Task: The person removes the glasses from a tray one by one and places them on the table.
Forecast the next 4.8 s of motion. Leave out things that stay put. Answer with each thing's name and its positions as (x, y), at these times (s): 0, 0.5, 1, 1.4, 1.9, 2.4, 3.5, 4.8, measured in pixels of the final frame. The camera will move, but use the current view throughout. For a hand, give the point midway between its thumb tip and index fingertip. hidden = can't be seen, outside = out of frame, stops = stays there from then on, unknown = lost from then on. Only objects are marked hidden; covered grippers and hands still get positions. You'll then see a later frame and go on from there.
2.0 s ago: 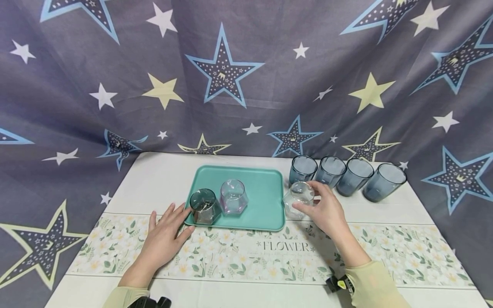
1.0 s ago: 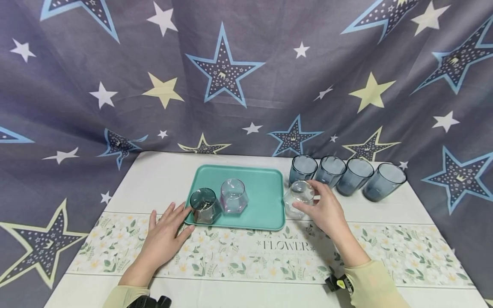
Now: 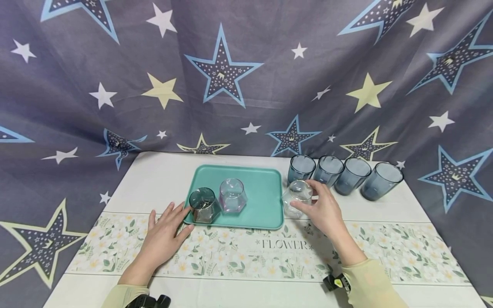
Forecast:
right hand: (294, 191) (294, 191) (294, 191) (294, 191) (294, 191) (294, 191) (279, 183) (231, 187)

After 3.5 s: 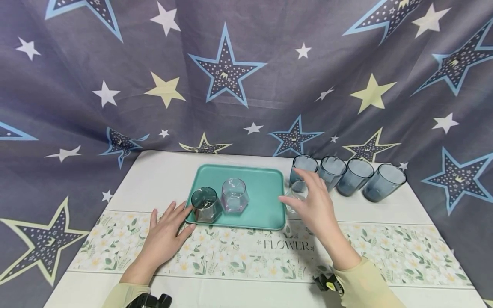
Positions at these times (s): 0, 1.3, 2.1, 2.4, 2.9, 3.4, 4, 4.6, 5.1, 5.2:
pale purple faceted glass: (235, 196) (235, 196) (234, 196) (234, 196) (235, 196) (235, 197) (236, 197) (243, 197) (250, 200) (251, 199)
right hand: (281, 183) (233, 187) (230, 190) (230, 189) (230, 190) (230, 191) (232, 191) (238, 192) (244, 195) (246, 195)

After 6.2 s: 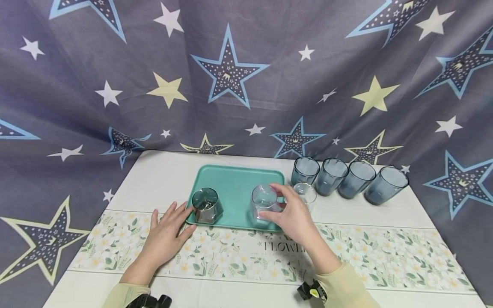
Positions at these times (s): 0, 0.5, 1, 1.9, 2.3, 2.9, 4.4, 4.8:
pale purple faceted glass: (264, 203) (270, 200) (276, 191) (280, 178) (284, 176) (302, 174) (332, 187) (332, 189)
right hand: (260, 198) (265, 195) (272, 188) (277, 175) (280, 173) (298, 170) (331, 184) (331, 185)

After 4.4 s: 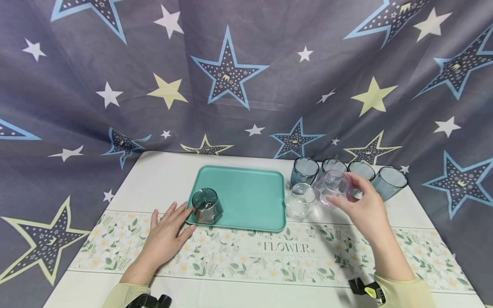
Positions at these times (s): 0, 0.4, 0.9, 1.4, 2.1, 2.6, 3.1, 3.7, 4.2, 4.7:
pale purple faceted glass: (331, 187) (331, 189) (332, 190) (331, 194) (333, 195) (332, 197) (330, 200) stops
right hand: (330, 184) (330, 185) (330, 186) (329, 190) (332, 191) (331, 191) (328, 194) stops

